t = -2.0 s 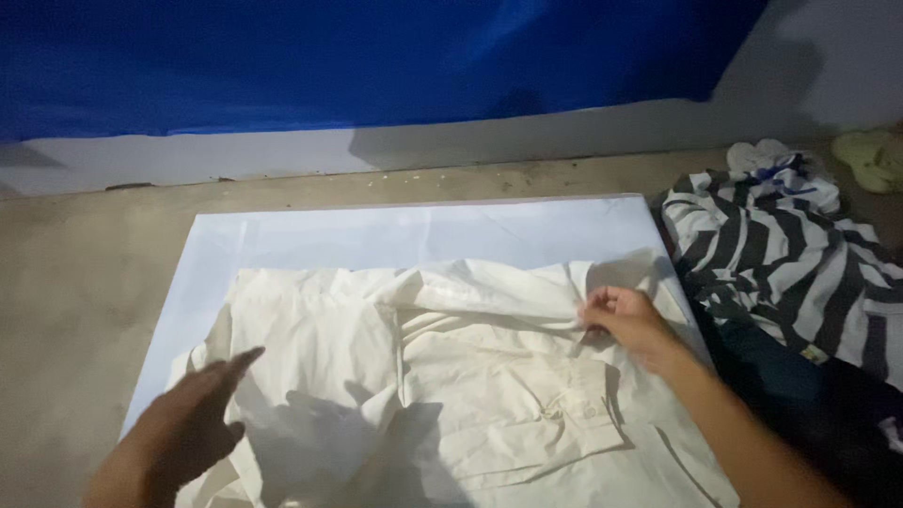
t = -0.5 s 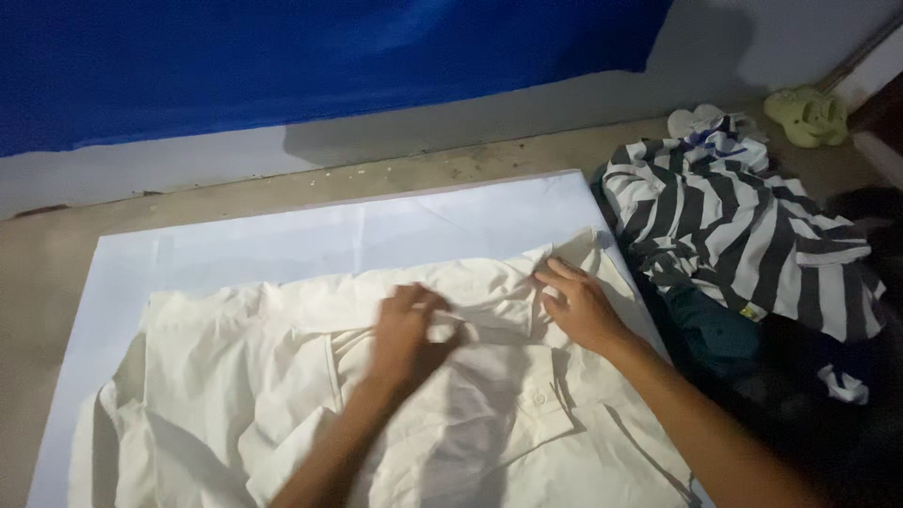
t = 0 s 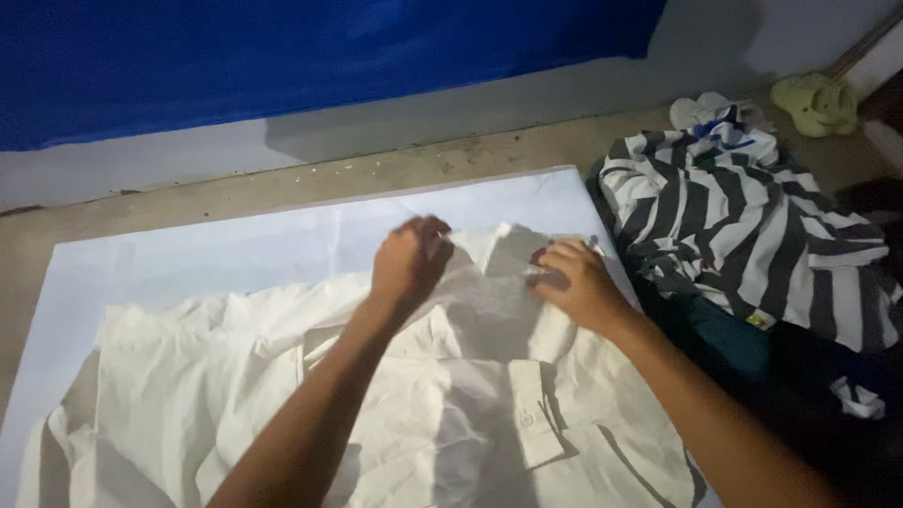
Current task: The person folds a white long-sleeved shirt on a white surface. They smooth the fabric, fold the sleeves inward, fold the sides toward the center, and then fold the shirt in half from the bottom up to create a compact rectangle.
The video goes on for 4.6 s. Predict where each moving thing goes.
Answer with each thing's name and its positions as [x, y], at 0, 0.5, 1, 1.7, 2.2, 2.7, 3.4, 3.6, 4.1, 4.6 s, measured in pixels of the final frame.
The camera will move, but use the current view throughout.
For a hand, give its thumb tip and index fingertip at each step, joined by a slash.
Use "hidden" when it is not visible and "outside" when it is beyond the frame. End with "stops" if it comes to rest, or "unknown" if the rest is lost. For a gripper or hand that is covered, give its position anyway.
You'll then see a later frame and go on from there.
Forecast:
white long-sleeved shirt: [388, 395] [381, 377] [375, 375] [369, 383] [367, 397] [370, 399] [350, 399] [348, 415] [345, 395] [340, 401]
left hand: [448, 246]/[446, 233] [386, 229]/[385, 229] [352, 226]/[354, 229] [390, 257]/[398, 245] [335, 319]/[343, 291] [294, 355]/[308, 331] [275, 443]/[265, 425] [281, 467]/[279, 451] [195, 364]/[204, 425] [257, 413]/[248, 345]
right hand: [537, 292]/[539, 259] [555, 216]/[566, 199] [474, 310]/[471, 270] [483, 245]/[460, 214] [512, 280]/[482, 269] [547, 275]/[546, 276] [349, 372]/[356, 363] [286, 396]/[306, 385] [340, 339]/[342, 338] [308, 278]/[309, 296]

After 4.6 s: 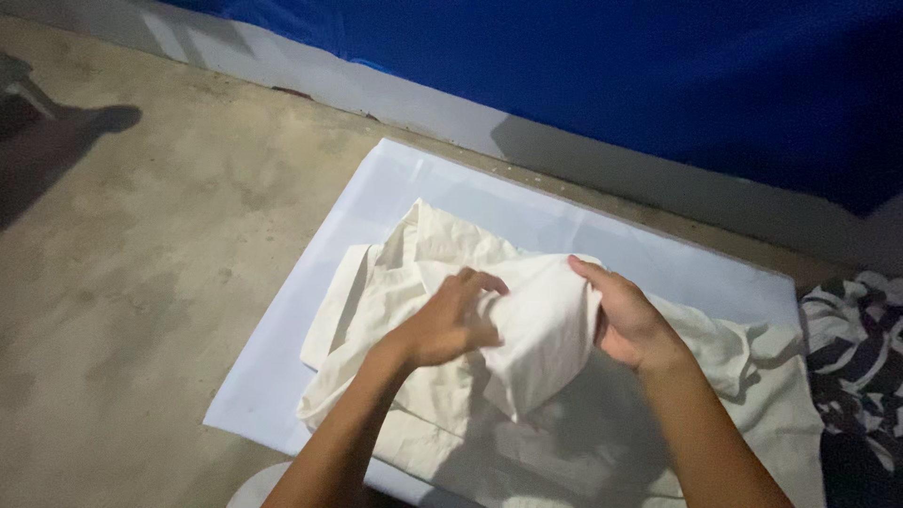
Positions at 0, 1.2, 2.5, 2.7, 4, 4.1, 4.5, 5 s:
white long-sleeved shirt: [550, 374] [553, 386] [552, 384] [555, 389] [520, 391] [520, 387] [573, 424] [570, 394]
left hand: [495, 346]/[496, 291] [507, 296]/[483, 306] [534, 353]/[518, 306] [522, 357]/[488, 282] [665, 353]/[678, 305] [692, 360]/[709, 318] [716, 377]/[717, 356] [633, 280]/[653, 242]
right hand: [575, 265]/[549, 278] [637, 372]/[630, 349] [606, 393]/[622, 348] [604, 396]/[623, 346] outside outside outside outside

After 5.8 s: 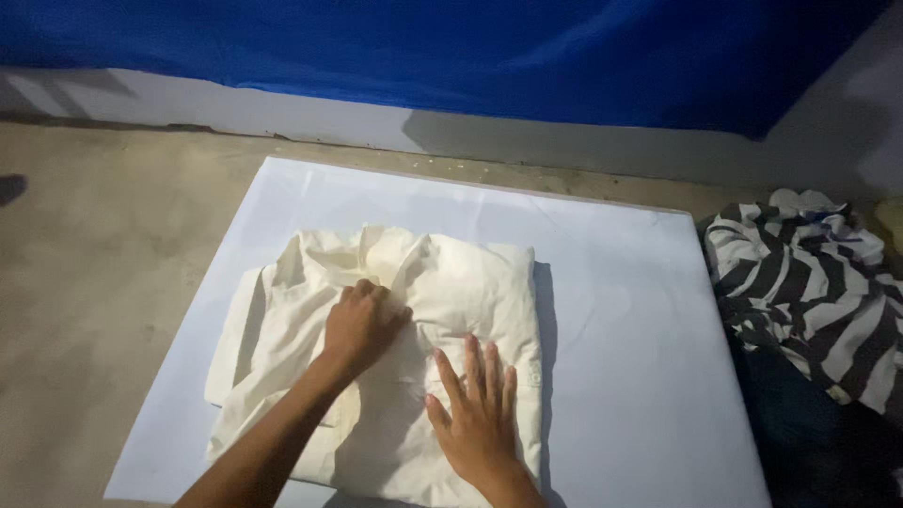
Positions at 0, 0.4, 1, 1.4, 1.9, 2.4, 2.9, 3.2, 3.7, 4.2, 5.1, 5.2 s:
white long-sleeved shirt: [388, 364] [501, 372] [521, 404] [522, 388] [525, 389] [522, 378] [517, 377] [525, 370] [521, 371] [519, 379] [514, 384] [513, 388]
left hand: [405, 307]/[385, 301] [466, 318]/[482, 278] [376, 436]/[437, 407] [421, 304]/[397, 282] [443, 261]/[434, 281] [458, 276]/[465, 279] [442, 265]/[412, 280] [466, 215]/[485, 230] [445, 278]/[446, 282] [431, 290]/[407, 262] [477, 395]/[488, 340] [464, 416]/[484, 371]
right hand: [427, 401]/[440, 351] [575, 356]/[560, 317] [655, 483]/[582, 444] [654, 359]/[655, 345] [646, 319]/[652, 320] [649, 314]/[622, 319] [631, 311]/[614, 316] [644, 274]/[613, 282] [615, 319]/[609, 319] [613, 333]/[644, 317] [561, 393]/[539, 348] [608, 425]/[537, 383]

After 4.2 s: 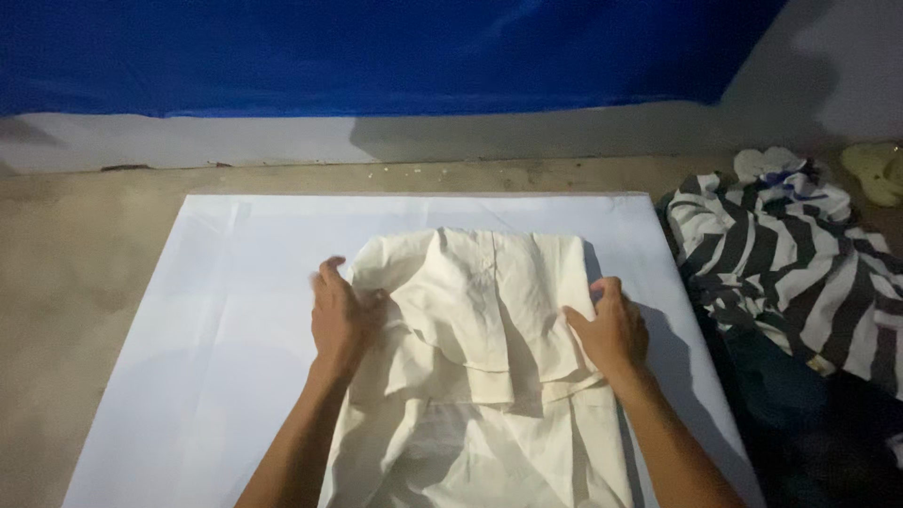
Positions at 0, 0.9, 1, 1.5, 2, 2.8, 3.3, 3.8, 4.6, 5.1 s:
white long-sleeved shirt: [477, 370] [468, 377] [470, 380] [462, 400] [473, 399] [465, 410] [452, 428] [443, 420] stops
left hand: [375, 293]/[347, 269] [431, 394]/[437, 336] [422, 417]/[439, 368] [363, 479]/[406, 434] [335, 486]/[389, 468] [348, 495]/[385, 475] [354, 403]/[363, 412] [297, 380]/[317, 388] [324, 333]/[320, 337] [320, 336]/[298, 315]
right hand: [566, 309]/[596, 288] [518, 378]/[490, 336] [568, 403]/[494, 372] [587, 460]/[506, 444] [564, 485]/[545, 462] [565, 498]/[552, 476] [602, 379]/[578, 381] [574, 356]/[558, 347] [547, 342]/[549, 350] [554, 331]/[577, 315]

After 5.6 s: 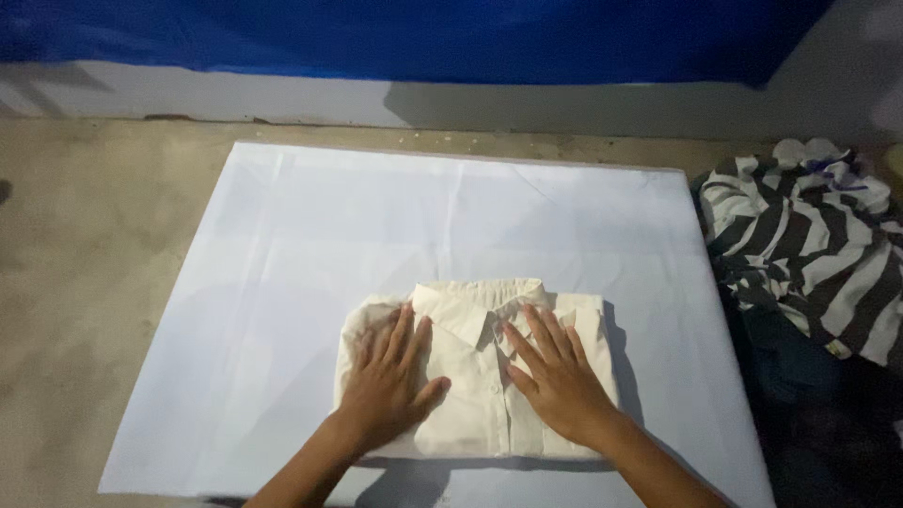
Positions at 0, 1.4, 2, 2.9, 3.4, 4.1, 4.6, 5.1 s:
white long-sleeved shirt: [477, 374] [487, 366] [480, 369] [485, 368] [488, 369] [487, 366] [485, 363] [468, 356]
left hand: [445, 378]/[423, 320] [427, 310]/[405, 278] [460, 334]/[457, 309] [474, 359]/[461, 309] [472, 348]/[437, 292] [409, 311]/[399, 291] [419, 306]/[400, 267] [458, 369]/[422, 314]
right hand: [508, 372]/[505, 322] [460, 287]/[474, 280] [566, 300]/[573, 289] [567, 319]/[576, 308] [580, 304]/[589, 297] [556, 282]/[561, 269] [551, 311]/[571, 279] [515, 357]/[534, 317]

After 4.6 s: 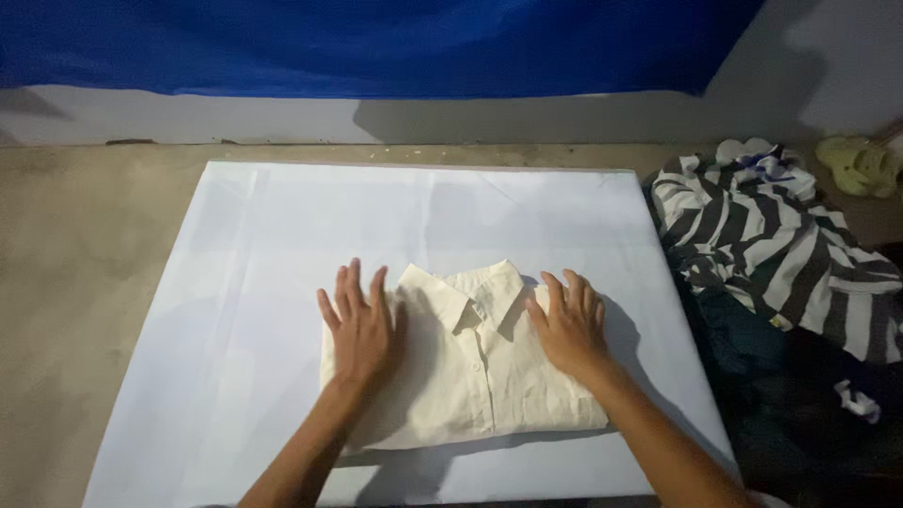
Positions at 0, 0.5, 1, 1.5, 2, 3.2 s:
white long-sleeved shirt: [468, 360] [452, 355] [450, 366] [449, 361] [453, 359] outside
left hand: [401, 309]/[382, 272] [442, 367]/[405, 317] [440, 393]/[383, 308] [440, 390]/[371, 306] [389, 355]/[328, 319] [754, 383]/[707, 382]
right hand: [528, 306]/[545, 276] [497, 353]/[512, 314] [498, 345]/[518, 306] [499, 343]/[521, 303] [536, 332]/[574, 301] outside

